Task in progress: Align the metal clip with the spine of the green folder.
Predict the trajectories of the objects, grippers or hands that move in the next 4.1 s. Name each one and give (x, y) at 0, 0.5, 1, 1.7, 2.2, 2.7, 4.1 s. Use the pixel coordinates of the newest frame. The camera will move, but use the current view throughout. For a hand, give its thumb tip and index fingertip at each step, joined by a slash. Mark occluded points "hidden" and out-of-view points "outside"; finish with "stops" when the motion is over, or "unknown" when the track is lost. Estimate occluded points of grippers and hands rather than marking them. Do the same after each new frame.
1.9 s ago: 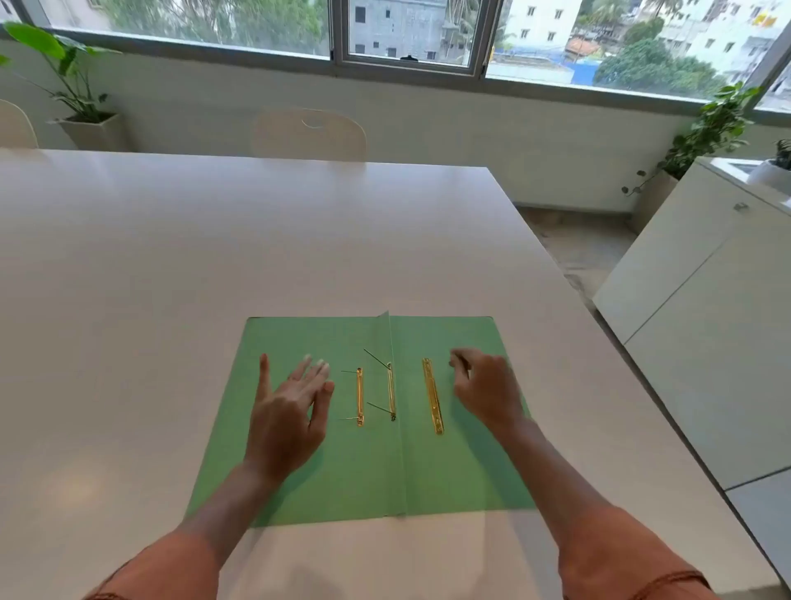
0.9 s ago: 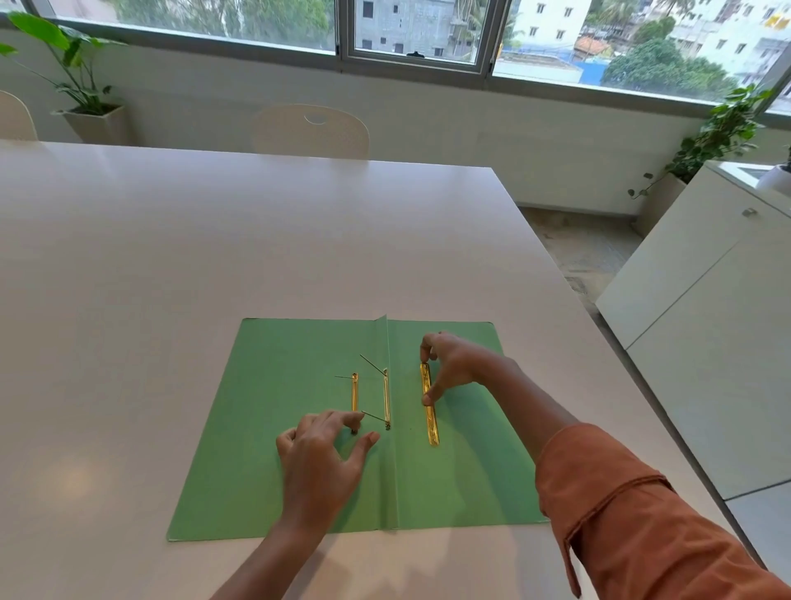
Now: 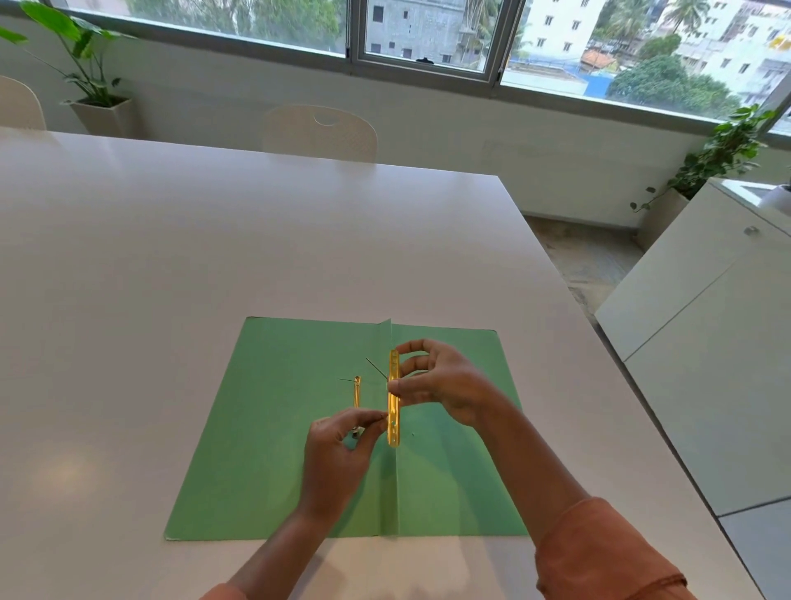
gold metal clip bar: (394, 398) (378, 397) (381, 394) (383, 396) (381, 397) (380, 397) (392, 409)
left hand: (386, 424)/(385, 418) (380, 428)/(387, 415) (379, 425)/(386, 414) (361, 414)/(366, 401) (373, 372)/(375, 357) (373, 377)/(376, 366) (396, 448)/(388, 386)
right hand: (393, 392)/(397, 358) (375, 390)/(382, 356) (378, 386)/(382, 354) (379, 390)/(384, 358) (375, 392)/(388, 362) (375, 389)/(392, 362) (387, 399)/(403, 390)

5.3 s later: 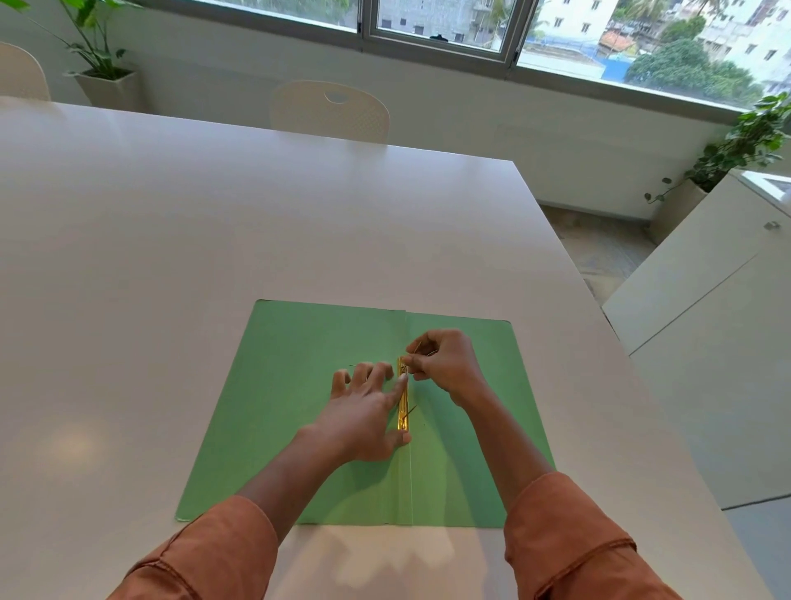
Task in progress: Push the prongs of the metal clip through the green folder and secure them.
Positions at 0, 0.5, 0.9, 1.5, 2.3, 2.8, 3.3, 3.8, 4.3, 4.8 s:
right hand: (408, 363)/(414, 357) (406, 364)/(415, 348) (404, 365)/(411, 342) (408, 362)/(406, 341) (405, 364)/(418, 338) (408, 366)/(413, 338) (417, 359)/(408, 342) (416, 350)/(403, 344) (405, 361)/(406, 335) (397, 361)/(405, 356)

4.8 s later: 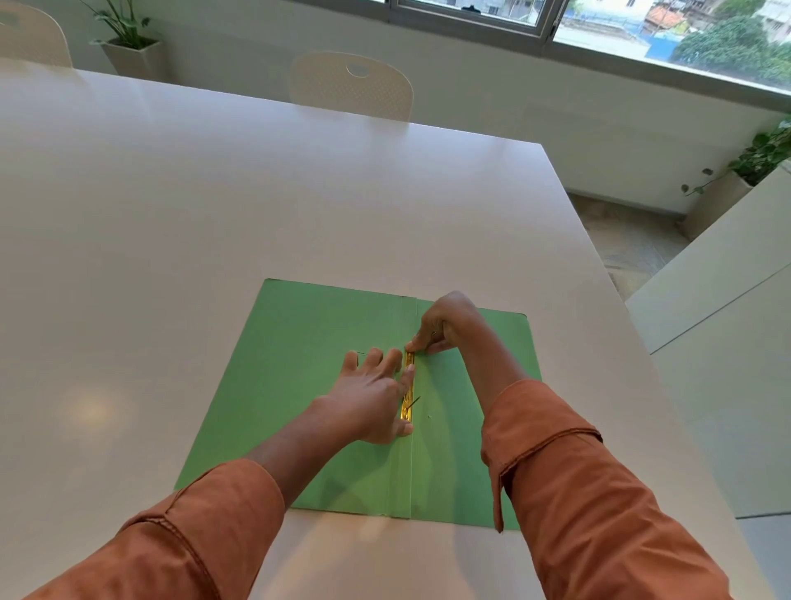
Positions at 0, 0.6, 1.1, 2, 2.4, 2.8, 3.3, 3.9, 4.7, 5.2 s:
left hand: (410, 424)/(412, 360) (409, 423)/(412, 360) (411, 423)/(414, 360) (413, 425)/(414, 361) (405, 419)/(413, 361) (410, 395)/(414, 367) stops
right hand: (405, 349)/(413, 345) (410, 355)/(431, 334) (409, 353)/(421, 345) (406, 412)/(408, 404) (416, 421)/(414, 417) (413, 432)/(408, 435) (406, 433)/(400, 441) (402, 436)/(396, 433) (410, 447)/(405, 450) (399, 460)/(401, 441)

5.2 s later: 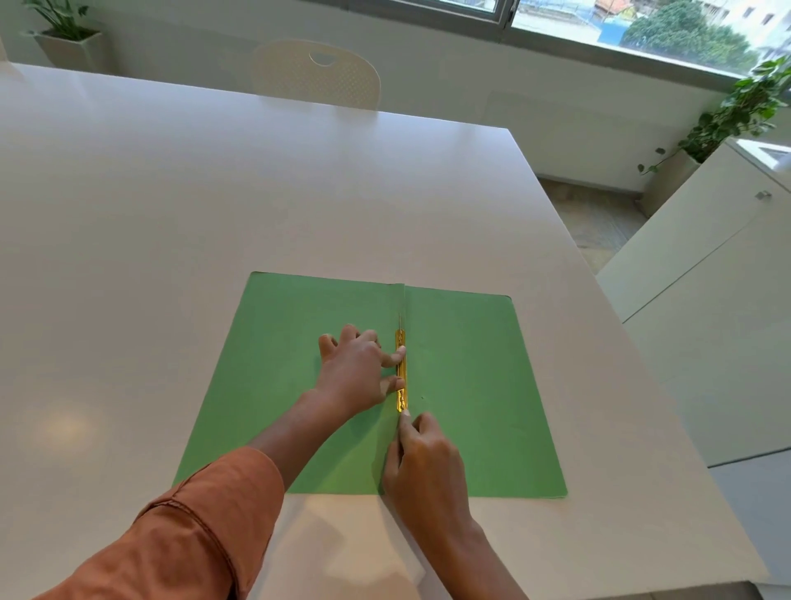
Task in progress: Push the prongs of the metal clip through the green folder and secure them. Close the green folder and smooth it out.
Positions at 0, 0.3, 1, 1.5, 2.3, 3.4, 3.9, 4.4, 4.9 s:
green folder: (384, 380) (384, 380) (384, 380) (381, 385) (421, 385) (464, 385) (382, 312) (263, 265) (256, 253)
left hand: (408, 378)/(406, 346) (301, 384)/(264, 364) (257, 378)/(204, 385) (242, 364)/(200, 390) (328, 293)/(374, 310) (435, 388)/(408, 376) (325, 322)/(312, 289) (204, 269)/(195, 246) (202, 260)/(192, 238)
right hand: (399, 440)/(399, 421) (396, 434)/(405, 404) (399, 414)/(404, 382) (399, 417)/(405, 384) (428, 395)/(435, 381) (521, 416)/(541, 389) (458, 356)/(466, 332) (323, 292)/(332, 275) (309, 280)/(316, 269)

